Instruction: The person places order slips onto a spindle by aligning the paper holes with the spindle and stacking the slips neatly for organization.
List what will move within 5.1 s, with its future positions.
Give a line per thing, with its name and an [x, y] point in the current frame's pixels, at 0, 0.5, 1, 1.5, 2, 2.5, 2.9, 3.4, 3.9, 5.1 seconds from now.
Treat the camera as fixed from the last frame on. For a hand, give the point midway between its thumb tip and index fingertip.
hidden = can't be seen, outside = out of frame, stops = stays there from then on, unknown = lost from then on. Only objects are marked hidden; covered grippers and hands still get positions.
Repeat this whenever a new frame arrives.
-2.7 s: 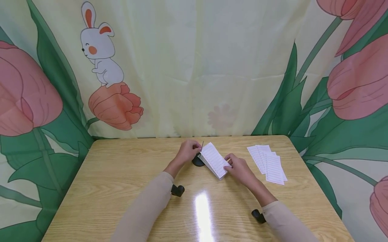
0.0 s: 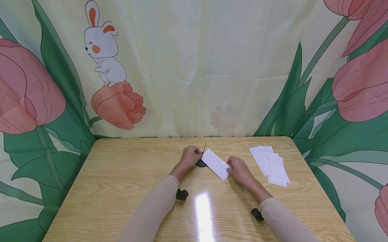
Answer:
right hand: [229, 167] [229, 169] [229, 170] [229, 170] [231, 168] [230, 167] [236, 167] [253, 168] [270, 173] [286, 179]

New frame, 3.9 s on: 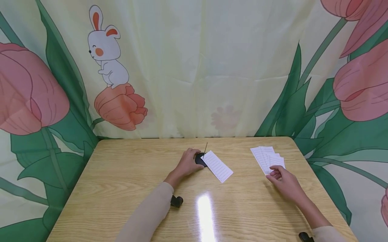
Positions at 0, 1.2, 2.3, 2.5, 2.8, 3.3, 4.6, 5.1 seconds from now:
white printed order slip: [277, 165] [277, 170] [277, 169] [275, 168] [275, 169] [275, 165] [261, 142] [251, 138]
left hand: [205, 160] [204, 160] [204, 160] [204, 160] [204, 160] [204, 160] [207, 141] [216, 133]
right hand: [271, 173] [287, 180] [287, 179] [286, 180] [288, 178] [290, 173] [276, 150] [267, 145]

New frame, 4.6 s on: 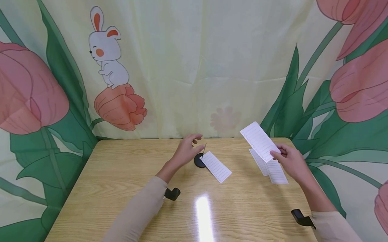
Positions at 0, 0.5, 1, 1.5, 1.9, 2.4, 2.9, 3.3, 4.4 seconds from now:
white printed order slip: [260, 142] [250, 139] [240, 138] [234, 138] [229, 139] [226, 142] [224, 144] [223, 146] [222, 151]
left hand: [206, 141] [216, 134] [220, 129] [218, 130] [213, 132] [210, 137] [208, 139] stops
right hand: [274, 150] [265, 145] [255, 145] [248, 144] [243, 144] [240, 147] [238, 150] [237, 152] [234, 158]

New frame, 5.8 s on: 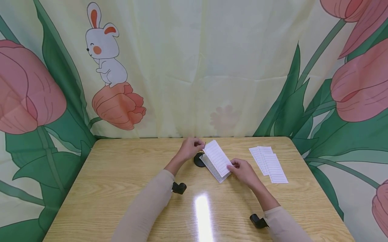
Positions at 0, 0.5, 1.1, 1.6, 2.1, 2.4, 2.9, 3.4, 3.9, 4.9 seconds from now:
white printed order slip: [218, 159] [216, 162] [215, 165] stops
left hand: [206, 147] [205, 151] [203, 154] [203, 156] [203, 156] [203, 156] [203, 156] [201, 155] [202, 156] [202, 159]
right hand: [230, 168] [229, 170] [228, 174] [229, 175] [229, 174] [230, 172] [231, 172] [239, 170] [251, 171] [284, 172]

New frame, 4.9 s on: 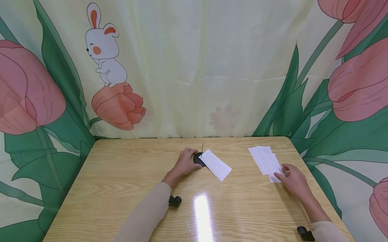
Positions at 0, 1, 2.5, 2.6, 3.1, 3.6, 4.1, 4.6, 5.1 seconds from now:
white printed order slip: [274, 167] [275, 168] [275, 160] [275, 159] [269, 151] [261, 143] [252, 138] [242, 139] [235, 140]
left hand: [202, 159] [202, 160] [202, 159] [202, 158] [202, 152] [204, 144] [210, 135] [217, 128] [219, 129]
right hand: [283, 171] [289, 178] [291, 170] [291, 168] [284, 160] [275, 152] [267, 146] [257, 146] [250, 148]

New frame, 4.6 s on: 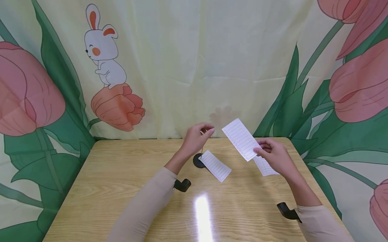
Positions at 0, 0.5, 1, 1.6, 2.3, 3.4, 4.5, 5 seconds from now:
white printed order slip: [242, 140] [234, 141] [227, 142] [222, 146] [220, 149] [220, 151] [218, 156] [217, 159]
left hand: [216, 129] [219, 130] [212, 132] [207, 138] [205, 142] [205, 143] [204, 148] [203, 152]
right hand: [257, 147] [250, 149] [242, 149] [236, 151] [235, 153] [234, 155] [231, 161] [230, 164]

